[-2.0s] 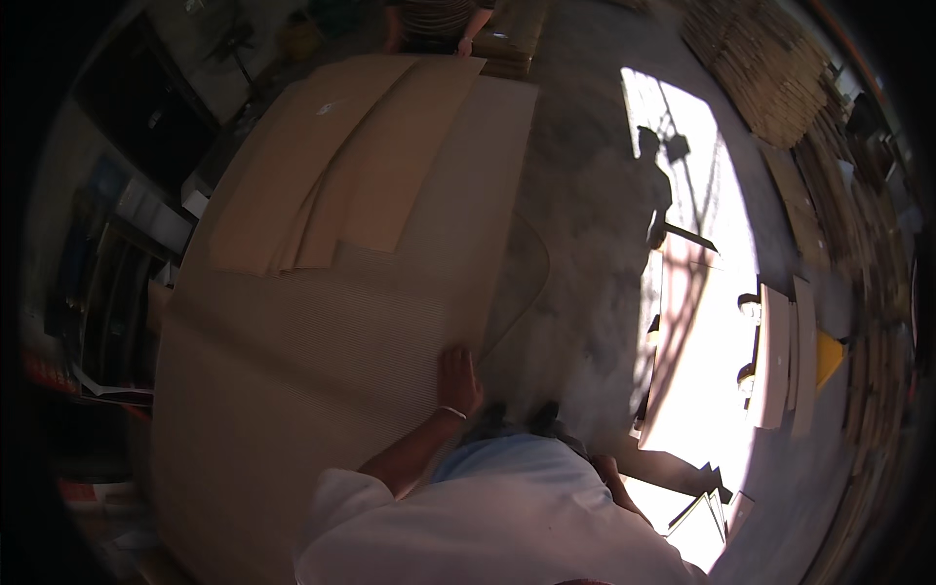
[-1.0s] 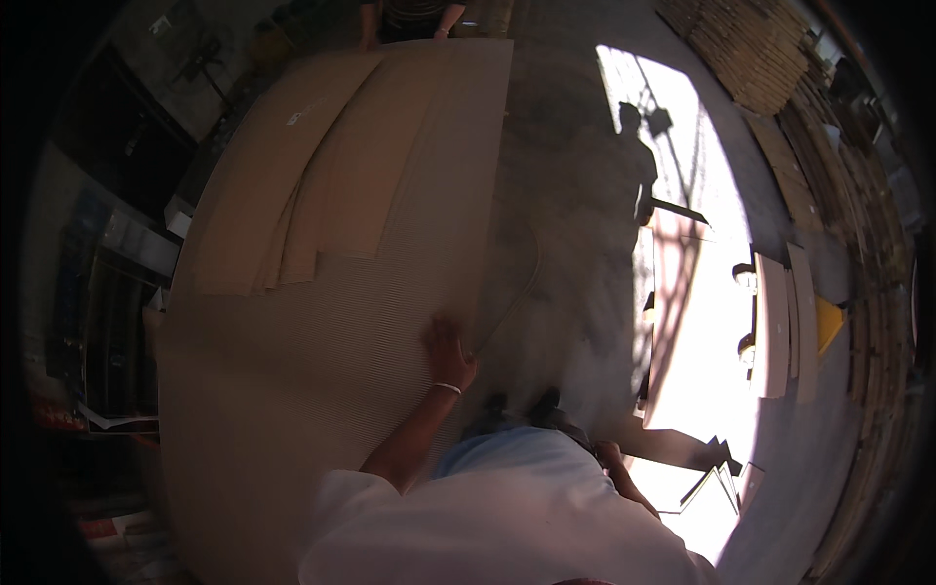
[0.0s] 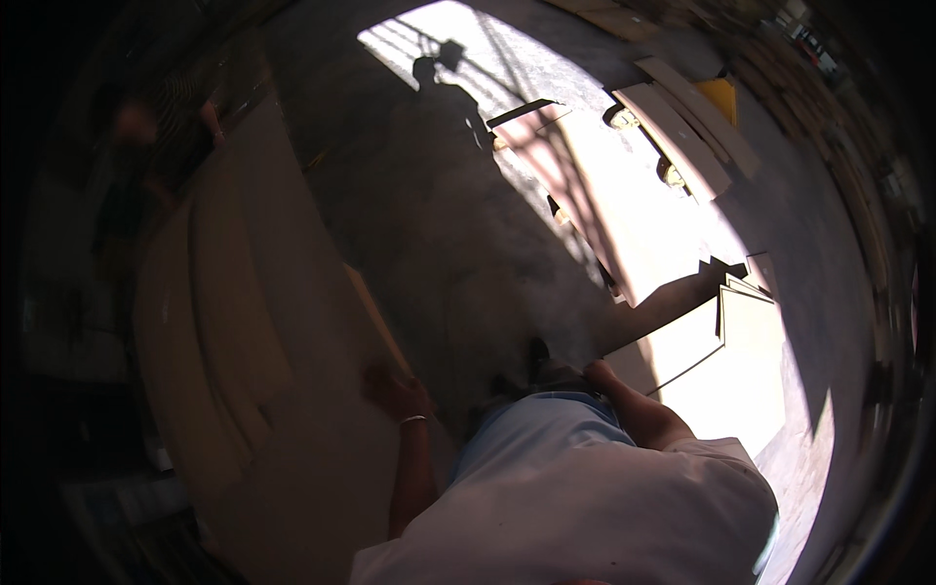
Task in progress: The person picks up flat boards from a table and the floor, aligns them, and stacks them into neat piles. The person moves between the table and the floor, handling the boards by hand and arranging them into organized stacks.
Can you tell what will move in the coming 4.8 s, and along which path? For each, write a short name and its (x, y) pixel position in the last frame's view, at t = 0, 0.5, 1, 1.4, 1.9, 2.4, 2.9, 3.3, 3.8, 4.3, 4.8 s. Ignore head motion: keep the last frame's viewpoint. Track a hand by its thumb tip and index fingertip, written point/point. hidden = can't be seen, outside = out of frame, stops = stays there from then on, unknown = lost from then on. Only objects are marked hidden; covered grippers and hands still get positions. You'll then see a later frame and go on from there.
right hand: (589, 379)/(590, 380) (585, 376)/(586, 375) (602, 354)/(603, 356) (595, 341)/(595, 344) (598, 341)/(597, 344) (600, 344)/(599, 347) (593, 335)/(592, 337) (590, 335)/(590, 337) stops

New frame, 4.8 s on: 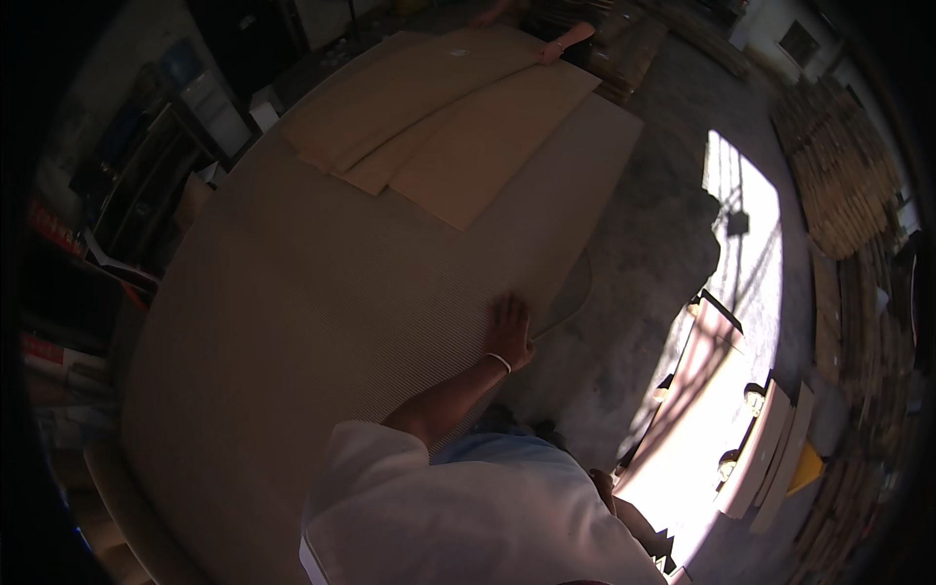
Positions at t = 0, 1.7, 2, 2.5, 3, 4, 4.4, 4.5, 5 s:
left hand: (530, 341)/(524, 303) (530, 340)/(529, 310) (530, 339)/(529, 310) (535, 339)/(531, 309) (526, 338)/(527, 307) (503, 332)/(499, 295) (486, 328)/(470, 295) (490, 328)/(475, 302) (690, 407)/(684, 405)
right hand: (593, 464)/(590, 465) (592, 469)/(588, 470) (591, 467)/(588, 468) (597, 467)/(593, 468) (591, 465)/(584, 463) (600, 504)/(602, 508) (591, 511)/(588, 509) (597, 513)/(594, 512) (620, 505)/(617, 503)

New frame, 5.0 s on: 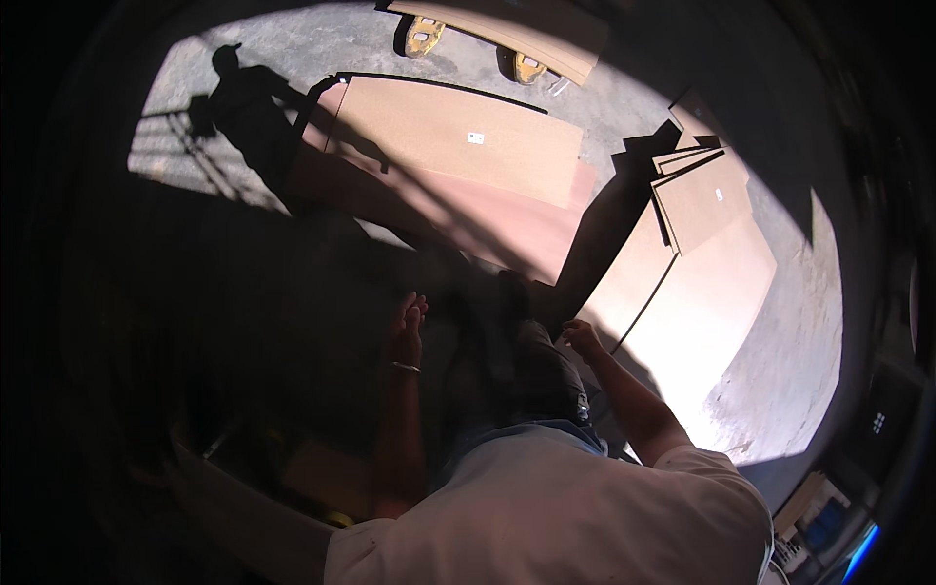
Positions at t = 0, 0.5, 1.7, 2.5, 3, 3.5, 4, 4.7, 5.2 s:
wide brown fibreboard panel with white label: (456, 137) (456, 137) (445, 238) (412, 303) (310, 437) (332, 522) (312, 541) (275, 546) (273, 547)
left hand: (415, 318)/(416, 307) (451, 414)/(447, 412) (453, 359)/(450, 368) (449, 432)/(454, 432) (446, 520)/(452, 512) (438, 563)/(443, 555) (407, 575)/(404, 570) outside (343, 581)/outside
right hand: (564, 331)/(562, 325) (562, 221)/(573, 215) (570, 341)/(560, 341) (512, 308)/(519, 301) (384, 440)/(387, 429) (349, 505)/(356, 504) (340, 549)/(341, 543) (393, 507)/(388, 501) (430, 488)/(425, 477)

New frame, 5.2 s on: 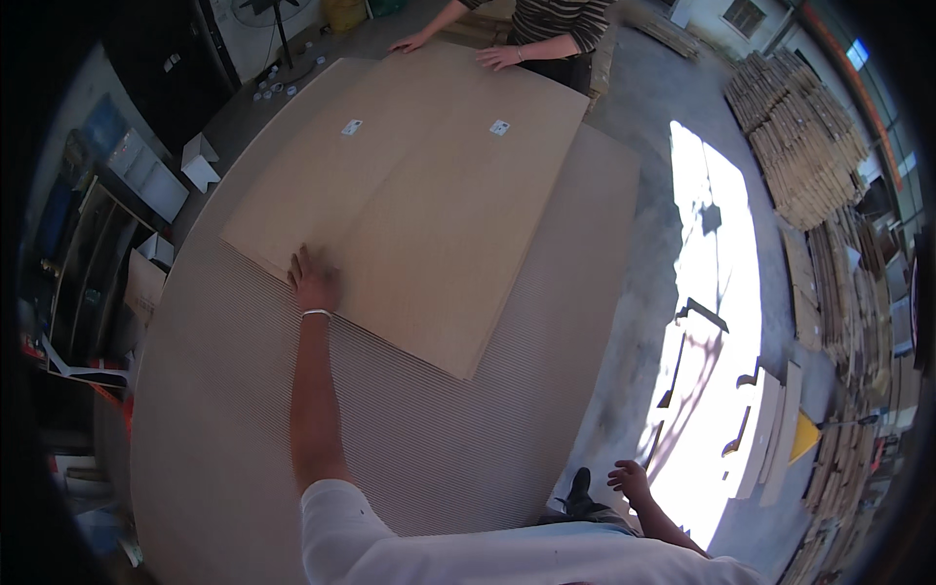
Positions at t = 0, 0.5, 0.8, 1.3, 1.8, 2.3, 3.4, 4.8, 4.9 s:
left hand: (327, 269)/(310, 247) (448, 386)/(419, 366) (510, 424)/(490, 399) (510, 431)/(490, 412) (517, 423)/(482, 403) (503, 429)/(466, 401) (693, 446)/(691, 445) (731, 506)/(730, 504) (754, 506)/(752, 506)
right hand: (619, 472)/(616, 464) (624, 496)/(622, 491) (620, 484)/(617, 478) (630, 489)/(625, 484) (606, 554)/(607, 553) (604, 545)/(602, 538) (575, 565)/(572, 563) outside outside

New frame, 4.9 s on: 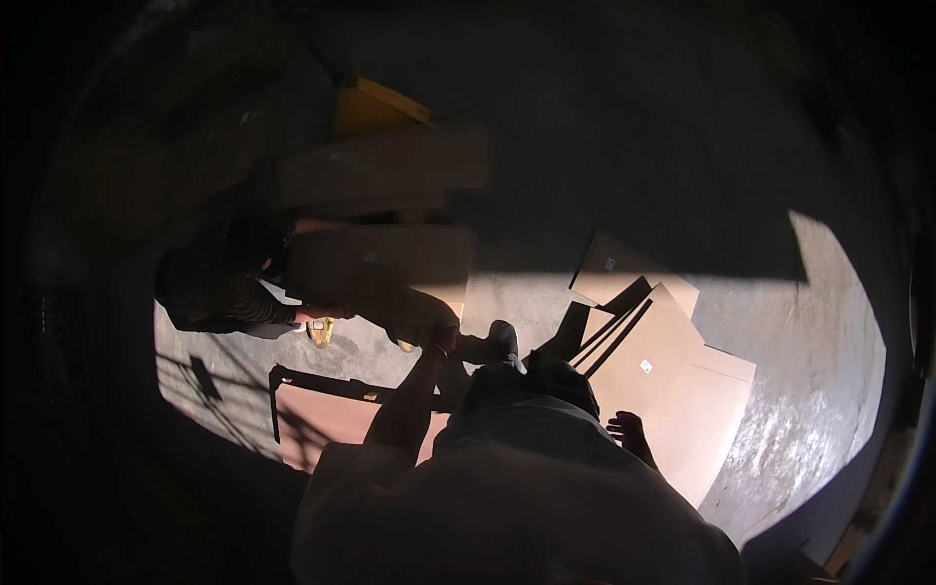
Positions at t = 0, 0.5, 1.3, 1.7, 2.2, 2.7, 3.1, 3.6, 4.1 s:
left hand: (458, 328)/(460, 335) (449, 297)/(453, 301) (496, 198)/(496, 203) (510, 207)/(513, 207) (548, 127)/(558, 133) (585, 87)/(583, 98) (605, 115)/(614, 119) (590, 124)/(591, 123) (573, 120)/(575, 122)
right hand: (620, 412)/(617, 410) (630, 312)/(627, 322) (584, 78)/(585, 86) (542, 77)/(544, 81) (482, 89)/(485, 93) (487, 123)/(484, 125) (476, 146)/(482, 150) (476, 143)/(479, 147) (478, 138)/(481, 141)

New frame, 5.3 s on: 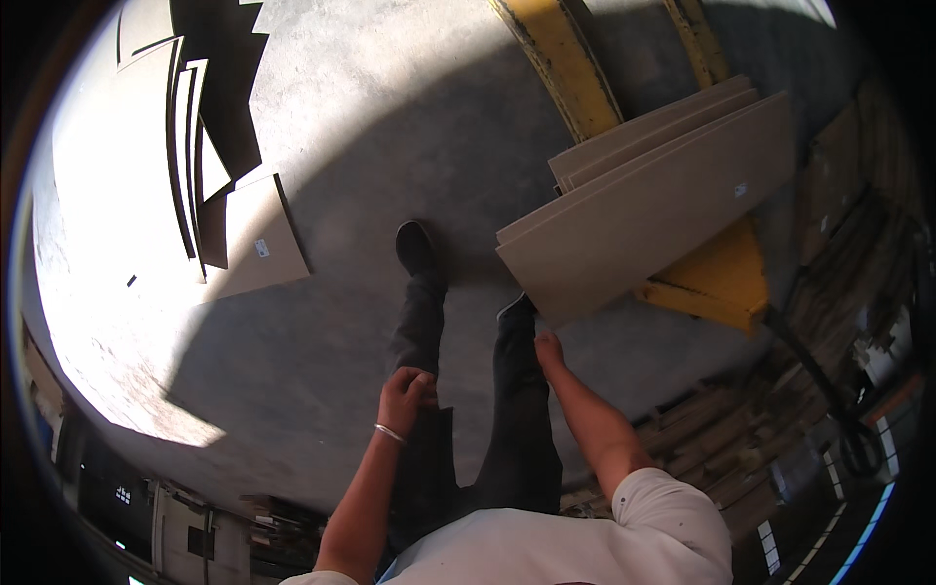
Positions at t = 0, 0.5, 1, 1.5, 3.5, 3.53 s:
bunch of long narrow brown boards: (658, 205) (658, 205) (664, 235) (660, 231) (708, 210) (716, 208)
left hand: (423, 375)/(429, 378) (435, 373)/(439, 375) (449, 378)/(450, 379) (451, 380)/(447, 382) (432, 366)/(428, 362) (432, 360)/(427, 355)
right hand: (535, 337)/(537, 333) (617, 311)/(602, 310) (613, 285)/(607, 277) (597, 282)/(599, 271) (546, 277)/(544, 272) (547, 277)/(544, 272)

